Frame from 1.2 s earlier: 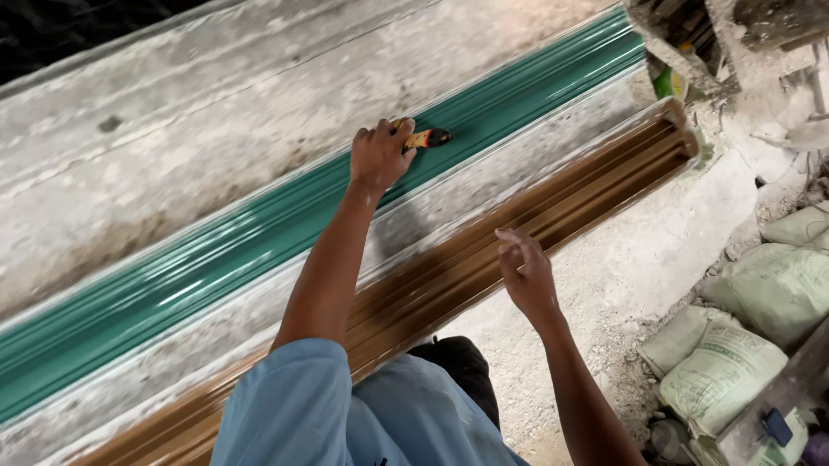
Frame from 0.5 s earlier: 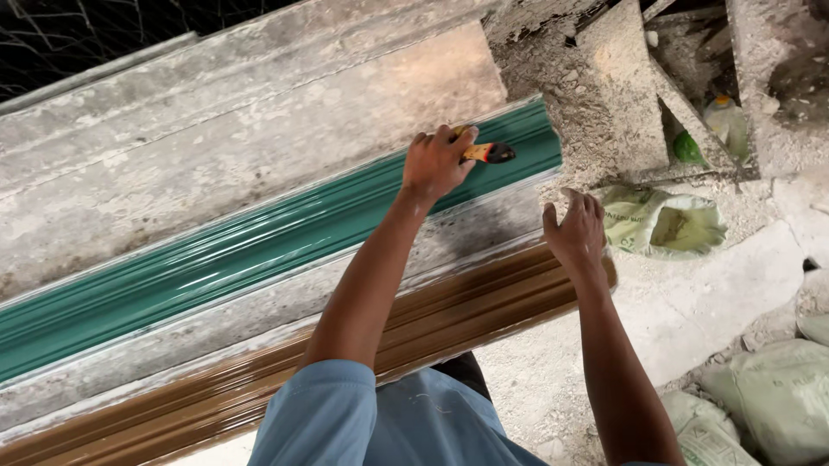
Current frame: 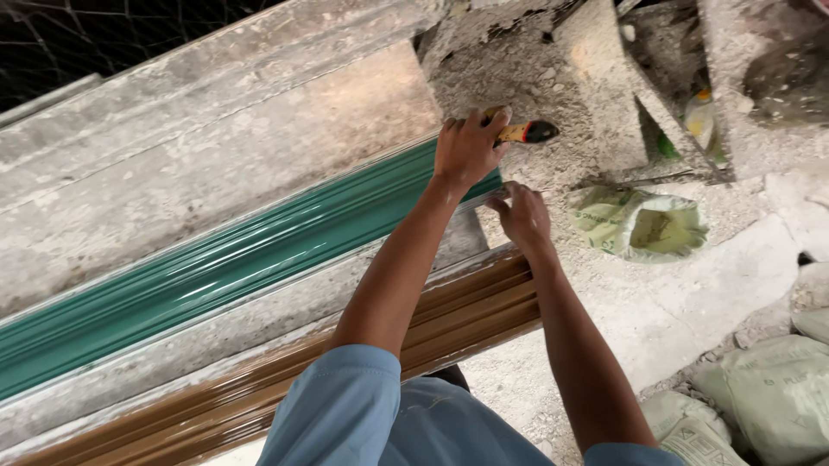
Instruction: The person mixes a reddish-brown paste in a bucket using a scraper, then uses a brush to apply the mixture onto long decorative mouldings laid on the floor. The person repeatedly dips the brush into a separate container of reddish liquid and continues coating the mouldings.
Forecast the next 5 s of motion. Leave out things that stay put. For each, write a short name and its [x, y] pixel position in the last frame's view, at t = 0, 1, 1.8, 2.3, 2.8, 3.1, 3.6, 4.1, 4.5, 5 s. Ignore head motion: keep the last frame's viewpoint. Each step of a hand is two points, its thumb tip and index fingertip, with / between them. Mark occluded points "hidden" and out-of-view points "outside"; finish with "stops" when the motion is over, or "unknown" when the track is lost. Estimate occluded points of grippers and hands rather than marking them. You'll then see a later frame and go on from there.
paintbrush with yellow bristles and black-tipped handle: [505, 131] [344, 228] [41, 413] outside outside outside outside outside outside outside
left hand: [505, 148]/[507, 114] [357, 231]/[337, 216] [55, 415]/[32, 418] outside outside outside outside outside outside outside
right hand: [486, 202]/[505, 191] [506, 187]/[520, 180] [182, 409]/[189, 375] outside outside outside outside outside outside outside

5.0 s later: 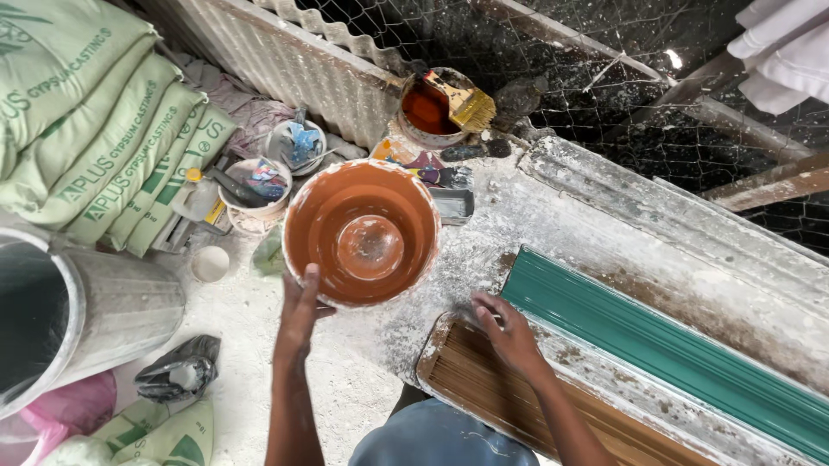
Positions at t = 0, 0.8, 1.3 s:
orange plastic bucket with white-crusted rim: [361, 233] [496, 353] outside
left hand: [313, 268]/[291, 255] [426, 393]/[402, 344] outside
right hand: [481, 312]/[477, 296] [572, 384]/[555, 348] outside

